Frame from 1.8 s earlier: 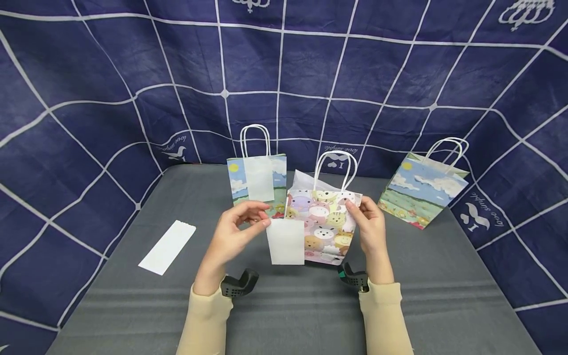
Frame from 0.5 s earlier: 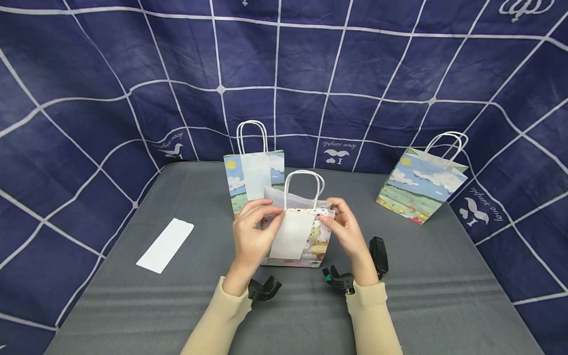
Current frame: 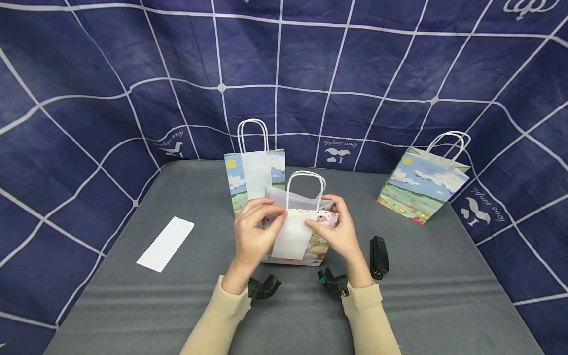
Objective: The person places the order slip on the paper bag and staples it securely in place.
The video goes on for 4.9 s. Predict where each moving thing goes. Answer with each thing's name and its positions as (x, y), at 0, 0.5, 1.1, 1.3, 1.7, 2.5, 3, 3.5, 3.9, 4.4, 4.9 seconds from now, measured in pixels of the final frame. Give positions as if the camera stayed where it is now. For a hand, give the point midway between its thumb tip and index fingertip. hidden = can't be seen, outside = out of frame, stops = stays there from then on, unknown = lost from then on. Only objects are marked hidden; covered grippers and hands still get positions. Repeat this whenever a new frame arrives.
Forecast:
left hand: (280, 212) (270, 217) (263, 233) (263, 242) (261, 229) (275, 218) stops
right hand: (313, 212) (313, 212) (311, 213) (309, 214) (307, 216) (305, 220) (306, 219) (337, 214) (372, 220) (380, 237) (379, 241)

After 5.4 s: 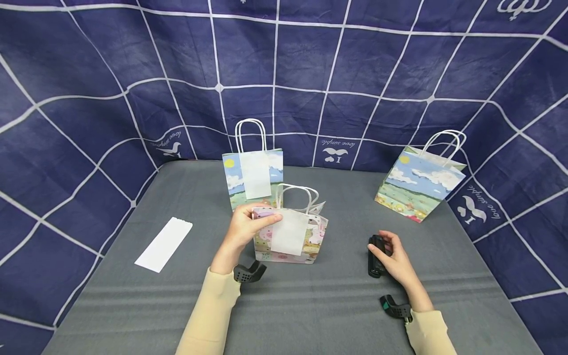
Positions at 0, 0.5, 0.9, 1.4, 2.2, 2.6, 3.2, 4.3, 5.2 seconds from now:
black stapler: (376, 255) (376, 255) (374, 244) (361, 234) (346, 231) (336, 226) (317, 213) (299, 197) (298, 196)
right hand: (376, 242) (375, 241) (375, 230) (362, 218) (347, 208) (338, 205) (314, 196) (286, 185) (281, 186)

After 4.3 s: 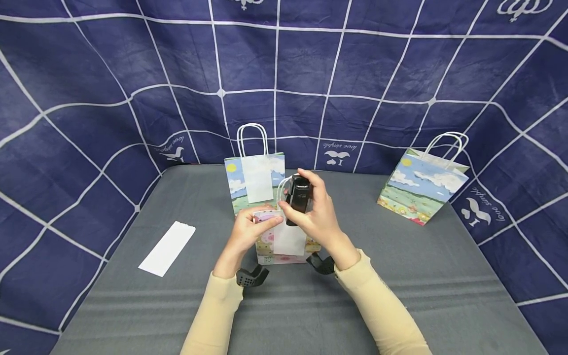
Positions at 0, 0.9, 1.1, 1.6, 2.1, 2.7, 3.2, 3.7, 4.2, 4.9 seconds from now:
left hand: (276, 220) (276, 219) (277, 220) (281, 225) (279, 223) (279, 225) (280, 225) stops
right hand: (287, 189) (282, 189) (282, 190) (280, 196) (290, 188) (313, 195) (300, 214) (297, 227) stops

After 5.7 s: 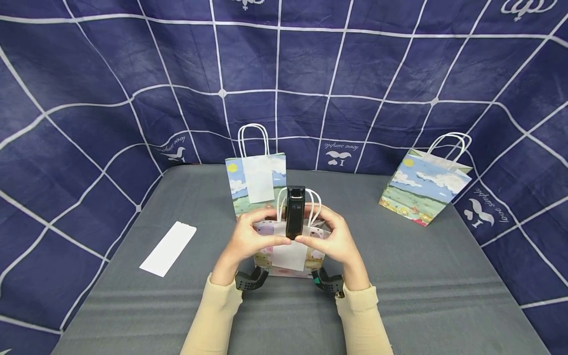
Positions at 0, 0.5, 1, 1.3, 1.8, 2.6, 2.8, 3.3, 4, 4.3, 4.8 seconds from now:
pink cartoon-print paper bag: (289, 247) (290, 248) (290, 249) (290, 248) (291, 244) (283, 236) (279, 233) (263, 225) (212, 218) (190, 211) (188, 188)
white order slip: (290, 248) (290, 247) (291, 249) (291, 247) (292, 242) (283, 233) (279, 230) (263, 221) (213, 213) (191, 205) (188, 180)
black stapler: (295, 212) (305, 215) (315, 210) (318, 207) (326, 202) (344, 194) (351, 196) (364, 207) (364, 230) (363, 235) (363, 239)
left hand: (282, 231) (276, 221) (274, 228) (270, 231) (267, 226) (255, 214) (248, 212) (227, 202) (172, 198) (148, 191) (144, 170)
right hand: (297, 227) (303, 225) (313, 218) (317, 216) (321, 213) (339, 205) (348, 206) (366, 214) (373, 233) stops

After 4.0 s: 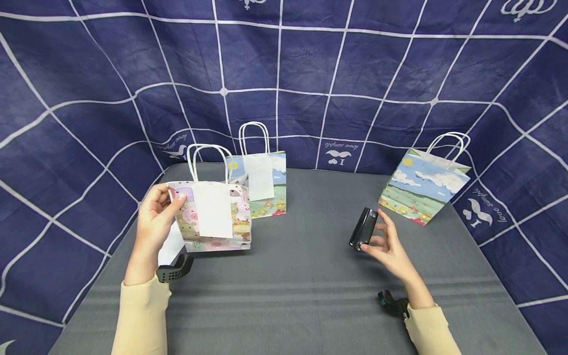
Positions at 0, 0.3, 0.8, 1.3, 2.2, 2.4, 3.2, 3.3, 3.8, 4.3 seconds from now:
pink cartoon-print paper bag: (213, 215) (191, 207) (189, 186) (196, 179) stops
white order slip: (214, 210) (192, 201) (190, 178) (196, 172) (199, 178) stops
white order slip: (171, 246) (171, 246) (171, 246) (171, 246) (171, 246) (171, 246) (171, 246) (171, 246) (182, 242) (181, 239)
left hand: (173, 194) (150, 187) (146, 167) (157, 164) (158, 169) (157, 179) (159, 227) (160, 233) (166, 245) (162, 243)
right hand: (372, 231) (371, 234) (370, 235) (370, 233) (370, 232) (375, 229) (426, 222) (432, 221) (442, 215) (443, 210)

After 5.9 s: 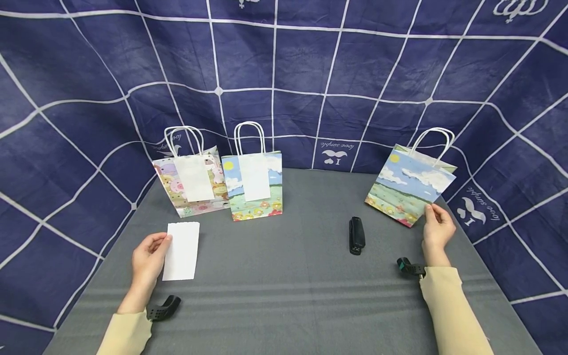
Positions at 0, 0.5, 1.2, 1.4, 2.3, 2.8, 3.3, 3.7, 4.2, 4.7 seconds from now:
white order slip: (181, 251) (195, 234) (228, 226) (237, 225) (266, 218) (274, 214) stops
landscape-print paper bag: (410, 185) (398, 181) (368, 182) (361, 183) (328, 186) (316, 189) (307, 199) (298, 206) (292, 215) (290, 218)
left hand: (161, 238) (173, 226) (208, 214) (218, 213) (247, 203) (254, 201) stops
right hand: (431, 205) (419, 201) (392, 200) (386, 201) (355, 202) (341, 204) (332, 210) (324, 217) (317, 228) (317, 224)

